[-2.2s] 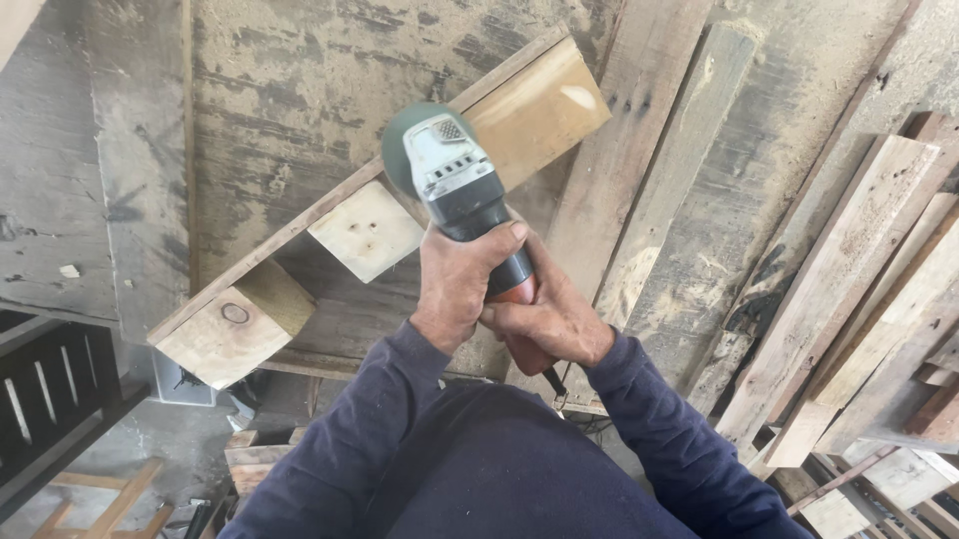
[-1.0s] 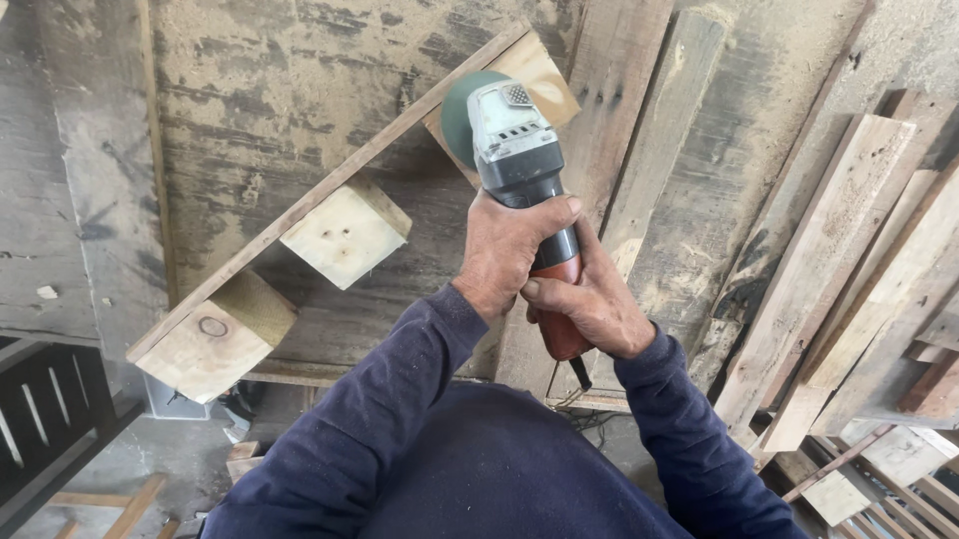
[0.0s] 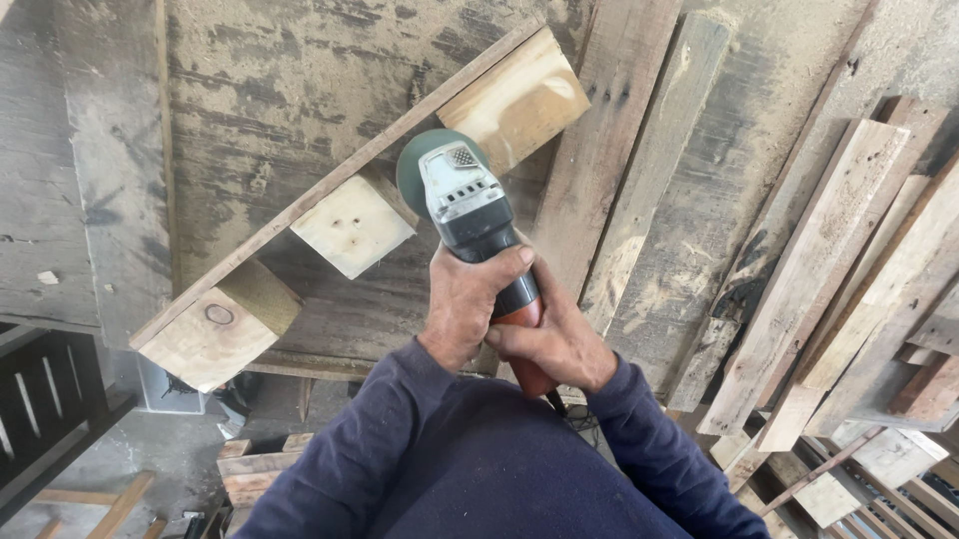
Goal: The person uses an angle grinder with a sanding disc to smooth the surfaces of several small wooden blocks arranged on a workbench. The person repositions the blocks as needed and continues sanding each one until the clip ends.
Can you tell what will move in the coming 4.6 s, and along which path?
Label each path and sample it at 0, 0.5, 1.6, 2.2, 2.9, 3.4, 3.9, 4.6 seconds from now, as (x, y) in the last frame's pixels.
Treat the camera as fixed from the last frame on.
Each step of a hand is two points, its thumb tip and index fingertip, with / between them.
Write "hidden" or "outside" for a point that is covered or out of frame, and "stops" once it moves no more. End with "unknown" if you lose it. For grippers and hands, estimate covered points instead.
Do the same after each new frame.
angle grinder with sanding disc: (484, 240) (594, 186) (587, 211) (606, 191) (547, 228) (546, 206) (531, 187) (526, 171)
left hand: (523, 255)/(508, 238) (635, 215)/(610, 200) (632, 240)/(607, 220) (647, 223)/(620, 199) (596, 233)/(577, 224) (594, 210)/(574, 192) (579, 201)/(557, 185) (569, 190)/(547, 173)
right hand: (494, 341)/(509, 247) (576, 276)/(604, 211) (581, 307)/(600, 234) (595, 290)/(610, 225) (558, 318)/(566, 233) (553, 295)/(575, 204) (543, 286)/(563, 197) (533, 273)/(552, 196)

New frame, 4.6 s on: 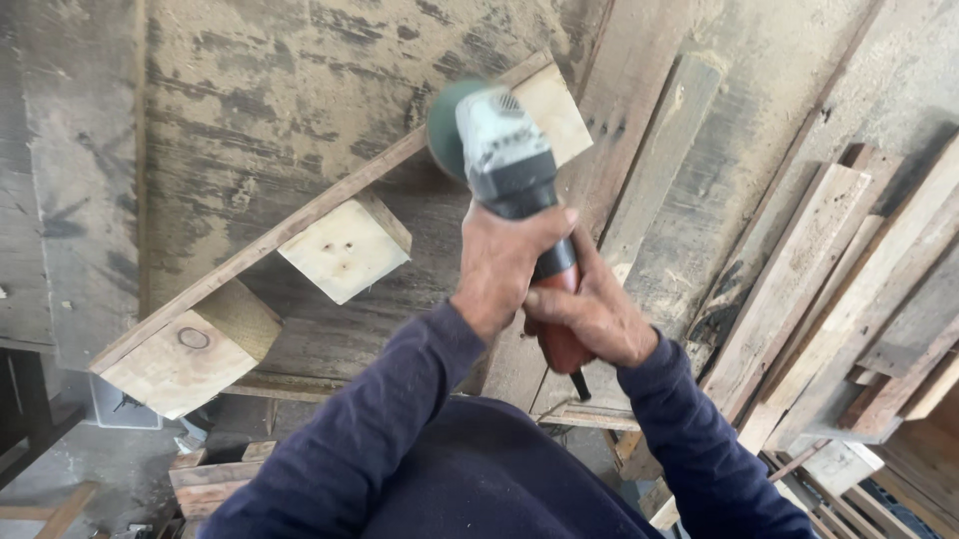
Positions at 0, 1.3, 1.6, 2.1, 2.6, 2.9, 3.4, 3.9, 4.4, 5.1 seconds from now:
angle grinder with sanding disc: (518, 195) (503, 229) (507, 250) (511, 238) (517, 241) (542, 215) (539, 230) (538, 268) (540, 269) (503, 270)
left hand: (565, 219)/(540, 198) (547, 240)/(534, 228) (551, 254)/(544, 236) (549, 264)/(539, 252) (568, 258)/(550, 241) (587, 253)/(576, 236) (579, 253)/(557, 232) (585, 292)/(568, 269) (588, 290)/(567, 269) (552, 279)/(539, 259)
right hand: (525, 302)/(543, 218) (511, 331)/(535, 227) (509, 347)/(537, 239) (508, 343)/(532, 236) (521, 343)/(543, 252) (541, 331)/(563, 255) (538, 329)/(557, 253) (535, 361)/(548, 280) (539, 361)/(554, 274) (505, 363)/(526, 264)

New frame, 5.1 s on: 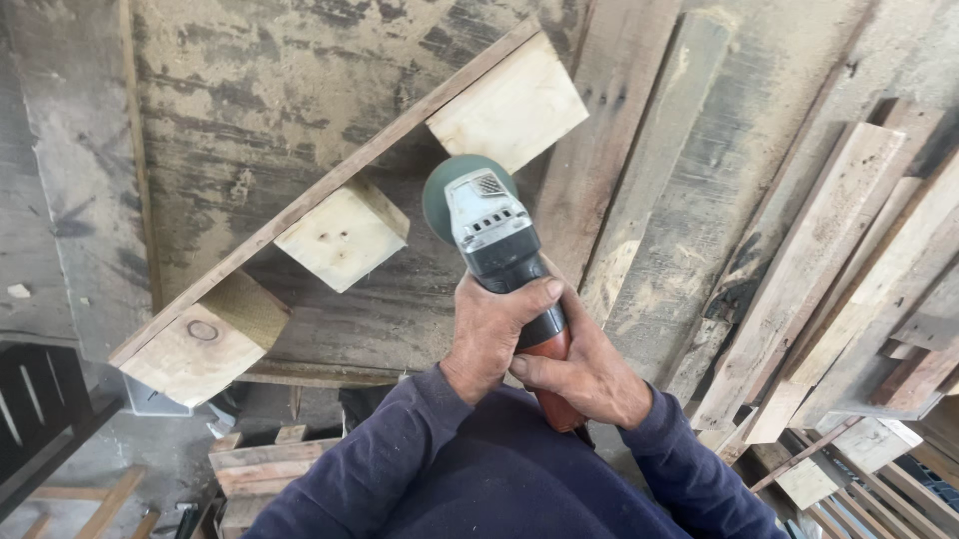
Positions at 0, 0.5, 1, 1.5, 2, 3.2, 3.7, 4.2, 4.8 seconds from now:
angle grinder with sanding disc: (506, 265) (492, 239) (526, 262) (515, 253) (561, 249) (501, 283) (519, 254) (473, 245) (496, 267)
left hand: (555, 274)/(543, 253) (536, 257)/(525, 242) (572, 278)/(555, 260) (561, 279)/(545, 265) (606, 279)/(588, 253) (545, 302)/(524, 275) (562, 281)/(542, 260) (520, 267)/(500, 246) (539, 280)/(521, 255)
right hand: (508, 359)/(531, 258) (490, 340)/(513, 246) (523, 357)/(545, 274) (520, 355)/(539, 255) (552, 346)/(578, 271) (508, 380)/(519, 293) (516, 353)/(534, 279) (486, 357)/(509, 243) (507, 367)/(532, 254)

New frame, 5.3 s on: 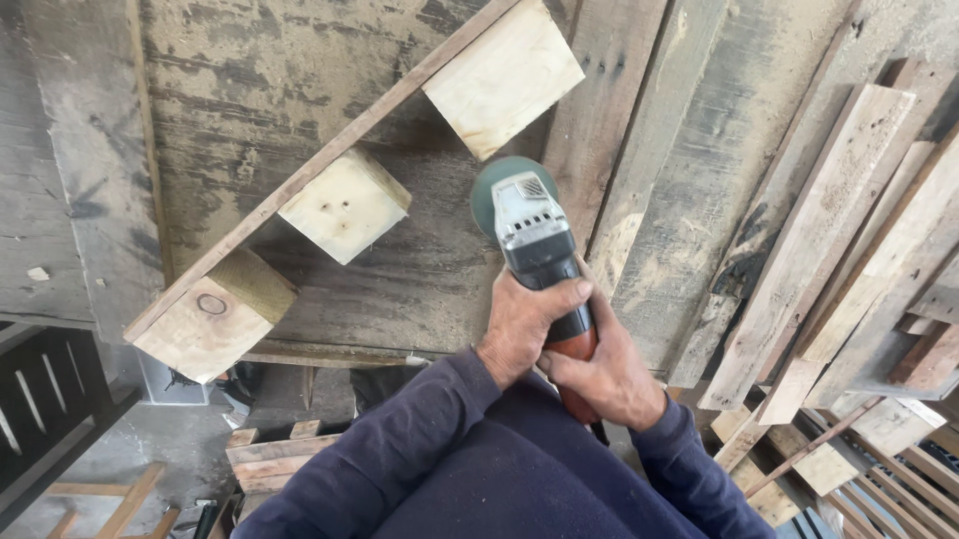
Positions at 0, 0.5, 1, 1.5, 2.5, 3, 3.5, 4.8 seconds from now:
angle grinder with sanding disc: (544, 266) (520, 257) (599, 190) (536, 190) (530, 106) (403, 233) (558, 119) (290, 299)
left hand: (586, 288)/(568, 264) (560, 274)/(547, 256) (638, 221)/(624, 197) (582, 216)/(563, 199) (582, 126)/(560, 113) (445, 232)/(440, 215) (607, 143)/(584, 135) (313, 303)/(311, 283)
right hand: (542, 361)/(576, 267) (528, 342)/(554, 240) (583, 289)/(626, 200) (533, 295)/(571, 208) (539, 217)/(563, 130) (444, 326)/(444, 205) (550, 223)/(579, 138) (333, 377)/(330, 284)

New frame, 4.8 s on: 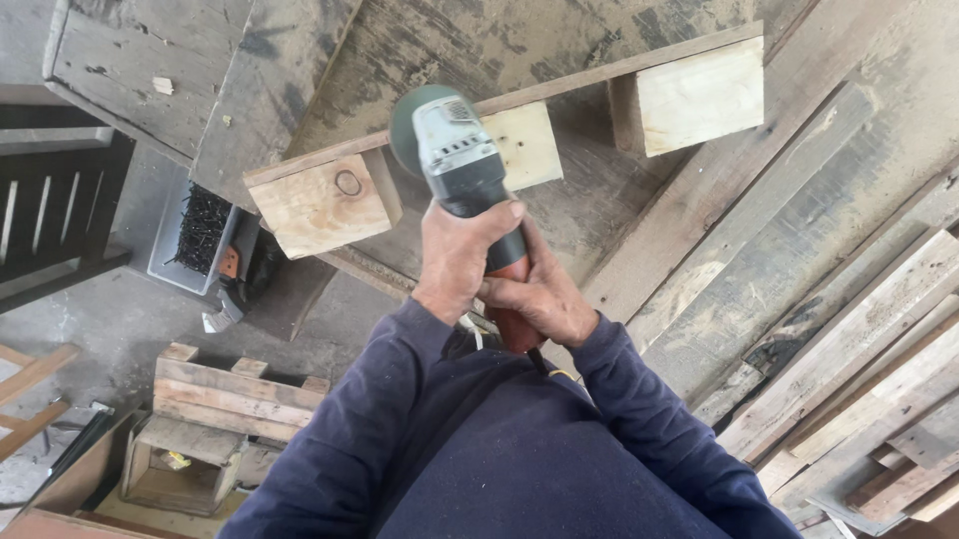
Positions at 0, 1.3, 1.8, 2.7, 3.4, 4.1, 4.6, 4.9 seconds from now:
angle grinder with sanding disc: (474, 198) (481, 232) (555, 202) (585, 268) (703, 222) (700, 241) (795, 165) (822, 124)
left hand: (514, 208)/(500, 191) (518, 243)/(513, 230) (593, 223)/(569, 208) (627, 291)/(610, 269) (758, 251)/(727, 230) (760, 270)/(723, 245) (842, 204)/(796, 184) (859, 158)/(820, 165)
right hand: (481, 288)/(498, 204) (489, 316)/(506, 242) (542, 285)/(571, 220) (574, 353)/(602, 275) (685, 300)/(696, 244) (679, 329)/(696, 253) (762, 254)/(779, 193) (791, 202)/(804, 153)

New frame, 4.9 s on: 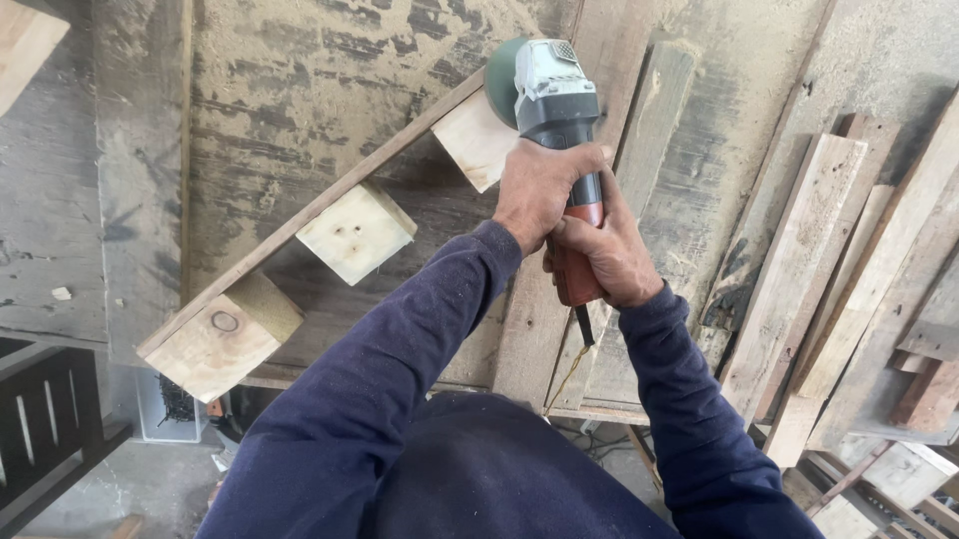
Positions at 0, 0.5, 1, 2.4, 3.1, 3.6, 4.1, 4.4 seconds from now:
angle grinder with sanding disc: (560, 138) (508, 147) (411, 230) (551, 390) (548, 387) stops
wooden slat with three attached blocks: (352, 228) (352, 228) (352, 228) (368, 216) (141, 151) (337, 272) (340, 273) (349, 192)
left hand: (599, 157)/(588, 166) (549, 160)/(538, 154) (448, 234)/(438, 223) (421, 271)/(358, 161) (35, 183)/outside (356, 370)/(356, 355) (385, 307)/(312, 235) (377, 222)/(321, 144)
right hand: (553, 222)/(575, 158) (515, 238)/(537, 159) (432, 315)/(444, 230) (530, 411)/(526, 379) (527, 404)/(528, 371) (526, 397)/(527, 358) (527, 390)/(525, 356) (527, 399)/(525, 367)

